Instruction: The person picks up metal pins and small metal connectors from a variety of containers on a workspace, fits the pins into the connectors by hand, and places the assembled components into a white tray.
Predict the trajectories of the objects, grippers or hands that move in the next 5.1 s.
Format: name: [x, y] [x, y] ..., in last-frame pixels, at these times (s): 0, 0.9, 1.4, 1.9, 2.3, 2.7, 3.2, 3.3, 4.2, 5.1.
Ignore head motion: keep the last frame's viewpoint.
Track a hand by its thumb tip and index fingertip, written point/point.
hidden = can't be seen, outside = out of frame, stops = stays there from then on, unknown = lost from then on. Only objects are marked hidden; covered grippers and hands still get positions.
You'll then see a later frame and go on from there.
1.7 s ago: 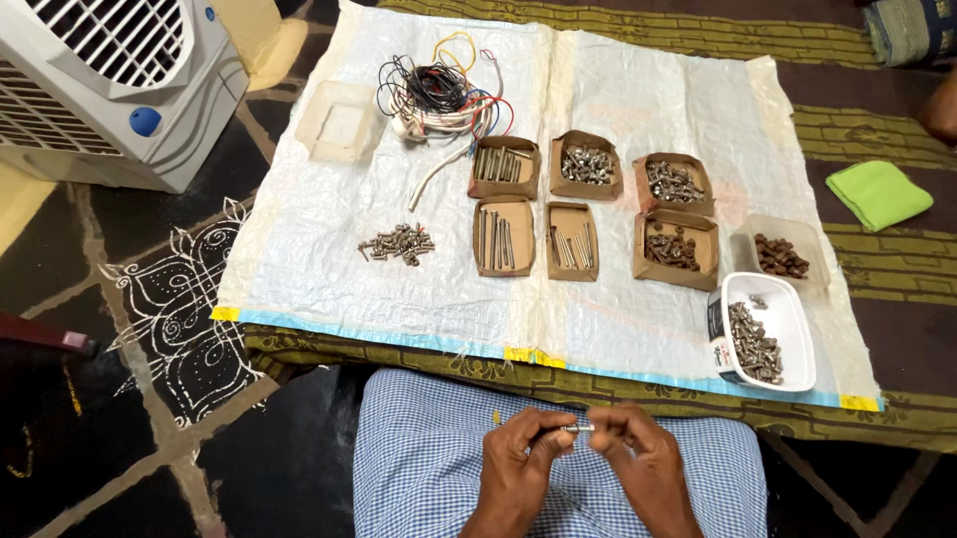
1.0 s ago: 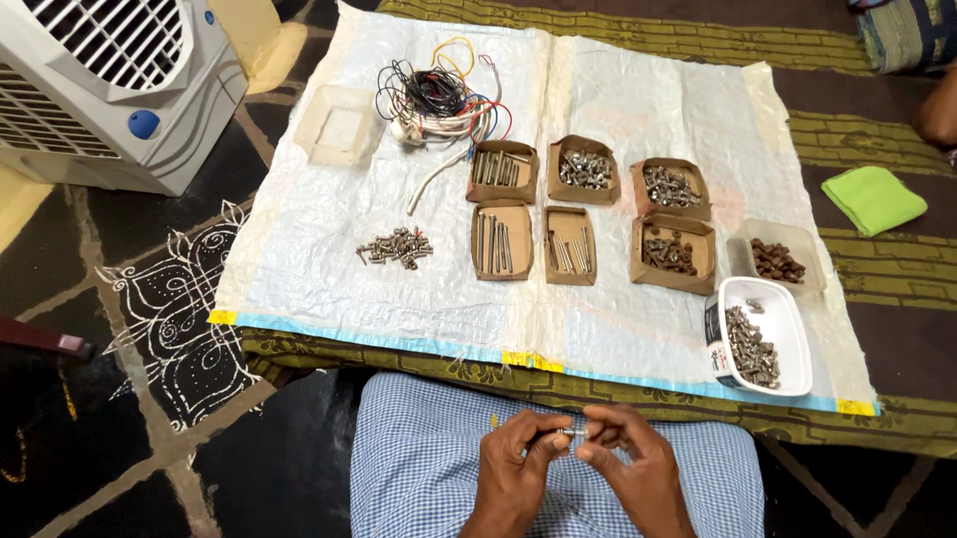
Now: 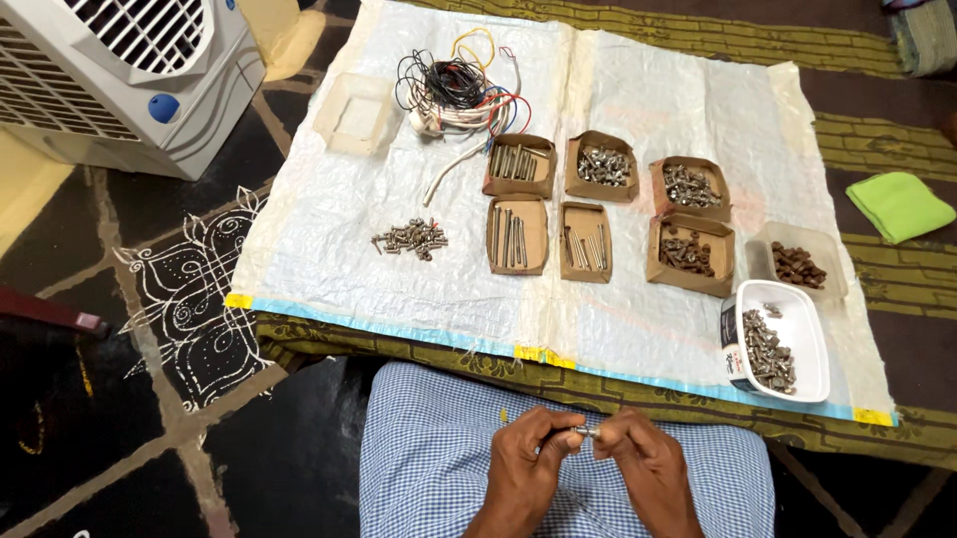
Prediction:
silver pin with connector: [586, 430] [583, 426] [589, 420] [646, 392] [774, 343] hidden hidden hidden hidden hidden
left hand: [575, 436]/[579, 425] [576, 433]/[576, 422] [582, 426]/[583, 414] [635, 396]/[644, 379] [560, 363]/[563, 351] [445, 342]/[442, 334] [421, 264]/[413, 255] [427, 259]/[417, 250] [431, 258]/[433, 259] [546, 343]/[545, 338]
right hand: [598, 439]/[596, 432] [590, 440]/[595, 419] [599, 432]/[599, 419] [660, 399]/[653, 387] [772, 347]/[776, 340] [783, 336]/[790, 335] [722, 342]/[729, 348] [703, 342]/[710, 346] [632, 356]/[636, 353] [558, 366]/[558, 336]

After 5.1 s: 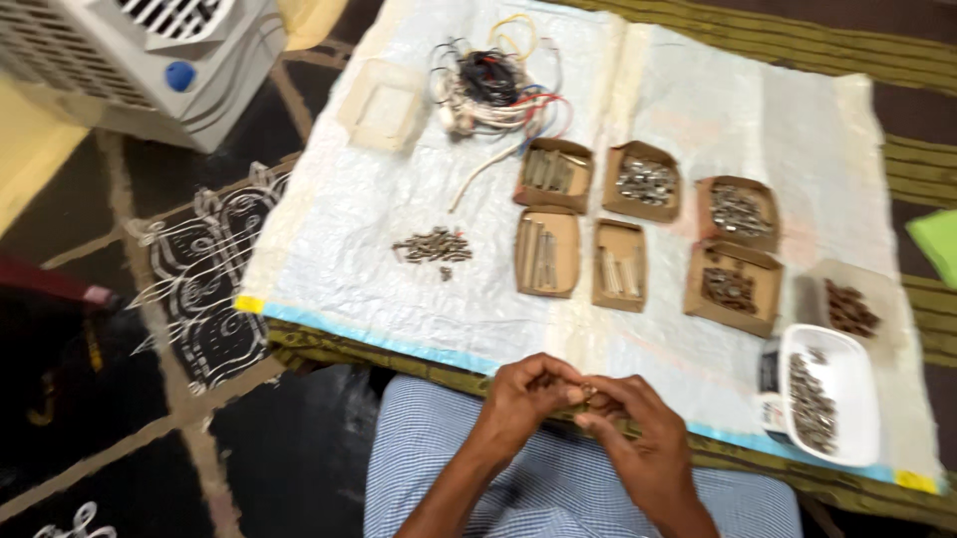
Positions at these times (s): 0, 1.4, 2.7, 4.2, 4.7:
small brownish metal connector: [588, 395] [790, 296] hidden hidden hidden
left hand: [573, 389]/[572, 380] [468, 405]/[470, 399] [455, 252]/[459, 243] [425, 280]/[419, 267] [420, 283]/[415, 271]
right hand: [585, 419]/[588, 384] [792, 300]/[790, 288] [632, 327]/[636, 316] [457, 259]/[453, 259] [520, 289]/[519, 284]

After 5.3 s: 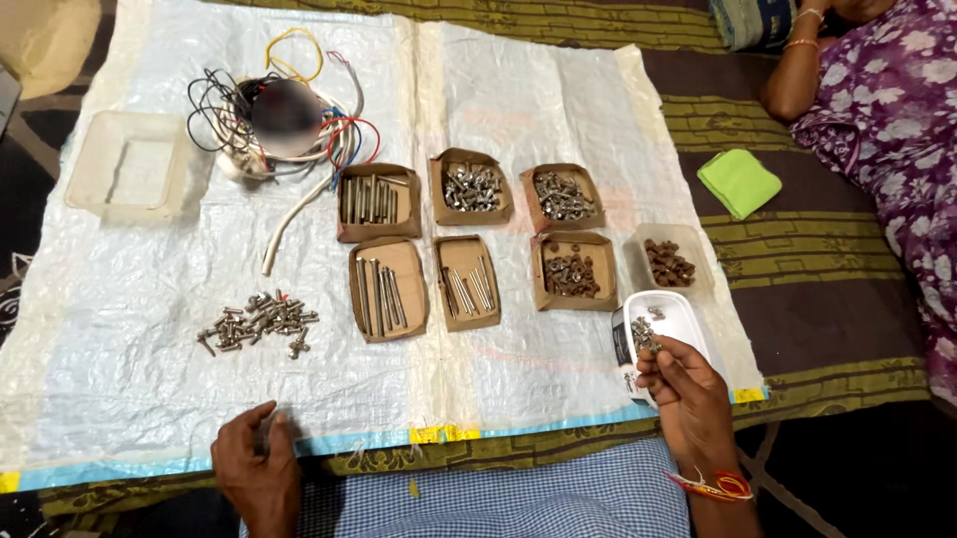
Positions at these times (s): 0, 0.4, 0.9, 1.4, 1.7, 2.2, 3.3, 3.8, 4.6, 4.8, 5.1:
small round metal nut: [652, 345] [704, 339] hidden hidden hidden hidden hidden hidden hidden hidden hidden
small brass-tinted pin: hidden hidden hidden hidden hidden hidden hidden [377, 405] [436, 462] [456, 470] [474, 480]
left hand: [280, 420]/[269, 411] [279, 431]/[268, 423] [286, 407]/[272, 396] [305, 373]/[277, 354] [304, 360]/[280, 345] [300, 354]/[292, 345] [284, 367]/[268, 344] [366, 412]/[371, 406] [433, 475]/[429, 464] [453, 489]/[450, 475] [471, 499]/[466, 485]
right hand: [665, 355]/[654, 340] [705, 348]/[712, 337] [662, 353]/[669, 343] [496, 395]/[498, 382] [446, 404]/[449, 390] [340, 375]/[344, 359] [333, 342]/[325, 325] [372, 415]/[362, 405] [448, 465]/[443, 457] [472, 474]/[463, 461] [486, 481]/[477, 462]

